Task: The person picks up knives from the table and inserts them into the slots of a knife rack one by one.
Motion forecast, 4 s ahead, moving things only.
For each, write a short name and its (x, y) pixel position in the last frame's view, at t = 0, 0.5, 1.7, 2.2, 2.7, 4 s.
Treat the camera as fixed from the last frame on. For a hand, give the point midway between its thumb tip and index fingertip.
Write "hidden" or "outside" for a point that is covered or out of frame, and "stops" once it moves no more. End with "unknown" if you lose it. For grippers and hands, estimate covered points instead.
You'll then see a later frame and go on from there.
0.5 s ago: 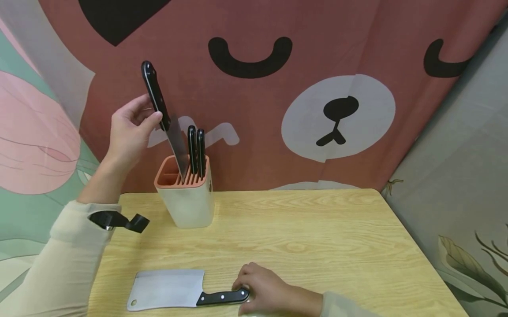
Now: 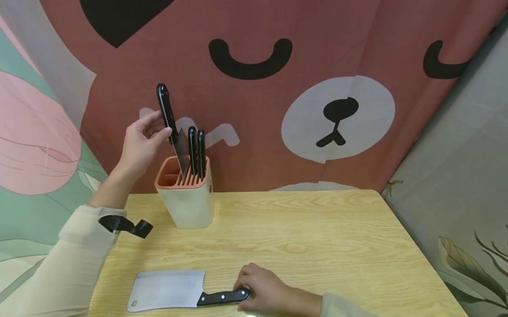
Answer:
black-handled chef's knife: (173, 140) (181, 151) (184, 163) (185, 163) (184, 163) (184, 157)
black-handled cleaver: (188, 292) (196, 286) (235, 256) (261, 245) (280, 229) (282, 195)
left hand: (171, 119) (180, 134) (185, 154) (185, 155) (185, 155) (232, 159)
right hand: (236, 302) (243, 288) (269, 239) (288, 218) (300, 198) (290, 153)

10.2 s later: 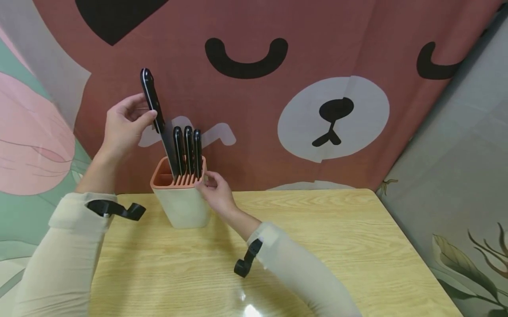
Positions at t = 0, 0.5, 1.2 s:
black-handled cleaver: (162, 132) (168, 147) (174, 156)
left hand: (155, 104) (165, 121) (172, 140)

